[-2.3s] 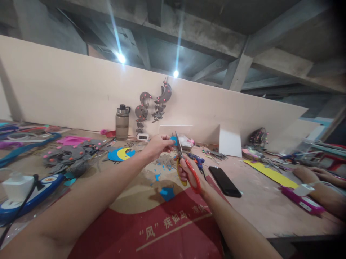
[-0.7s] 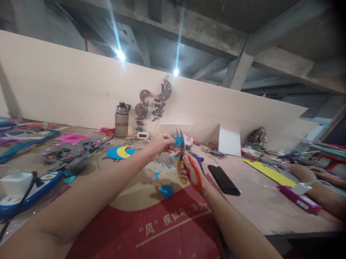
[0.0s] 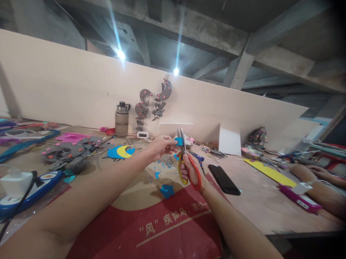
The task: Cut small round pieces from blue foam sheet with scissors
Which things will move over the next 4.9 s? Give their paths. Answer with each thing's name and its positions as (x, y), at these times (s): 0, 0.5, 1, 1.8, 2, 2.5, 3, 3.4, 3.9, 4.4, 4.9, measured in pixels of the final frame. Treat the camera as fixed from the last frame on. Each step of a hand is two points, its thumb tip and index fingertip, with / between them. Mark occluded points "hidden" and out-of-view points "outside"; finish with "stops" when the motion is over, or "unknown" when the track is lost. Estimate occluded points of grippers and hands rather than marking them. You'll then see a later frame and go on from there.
scissors with red and yellow handles: (185, 155) (184, 154) (184, 155) (183, 155) (183, 154) (185, 161) (184, 163) (186, 156) (186, 155) (185, 156) (184, 157)
small blue foam piece: (179, 142) (173, 138) (175, 141) (175, 142) (176, 141) (173, 152) (168, 152) (166, 137) (178, 134) (178, 138) (176, 138)
left hand: (178, 143)/(174, 144) (174, 139)/(170, 137) (175, 142)/(172, 140) (175, 142)/(172, 140) (176, 142)/(172, 141) (175, 151)/(172, 152) (171, 151)/(167, 153) (171, 139)/(165, 141) (182, 135)/(177, 138) (180, 138)/(174, 141) (177, 138)/(172, 140)
right hand: (183, 154)/(182, 161) (181, 154)/(181, 160) (180, 155)/(183, 161) (179, 155)/(182, 161) (179, 156)/(182, 161) (182, 157)/(179, 164) (180, 162)/(177, 170) (182, 154)/(181, 161) (185, 154)/(179, 157) (184, 154)/(180, 160) (182, 154)/(177, 159)

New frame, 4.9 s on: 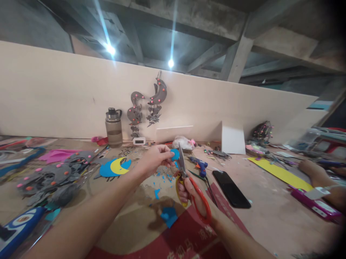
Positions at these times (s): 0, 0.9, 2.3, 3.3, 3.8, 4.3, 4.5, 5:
left hand: (176, 154)/(170, 157) (175, 155)/(170, 157) (175, 155)/(171, 156) (177, 160)/(172, 160) (180, 160)/(172, 161) (173, 154)/(168, 155) (171, 153)/(167, 153) (173, 156)/(169, 156)
right hand: (183, 178)/(178, 179) (180, 179)/(178, 181) (179, 177)/(178, 178) (181, 177)/(183, 179) (180, 177)/(184, 180) (184, 173)/(186, 180) (182, 176)/(184, 183) (181, 178)/(180, 182)

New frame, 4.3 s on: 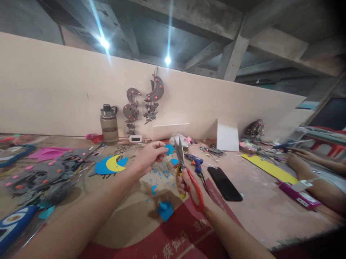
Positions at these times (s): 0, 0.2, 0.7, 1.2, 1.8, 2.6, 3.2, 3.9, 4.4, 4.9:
right hand: (180, 169)/(182, 175) (178, 171)/(180, 178) (177, 174)/(176, 177) (175, 175)/(174, 177) (175, 175)/(175, 178) (174, 173)/(178, 178) (176, 172)/(178, 175) (179, 169)/(181, 179) (177, 172)/(178, 177) (176, 173)/(176, 176)

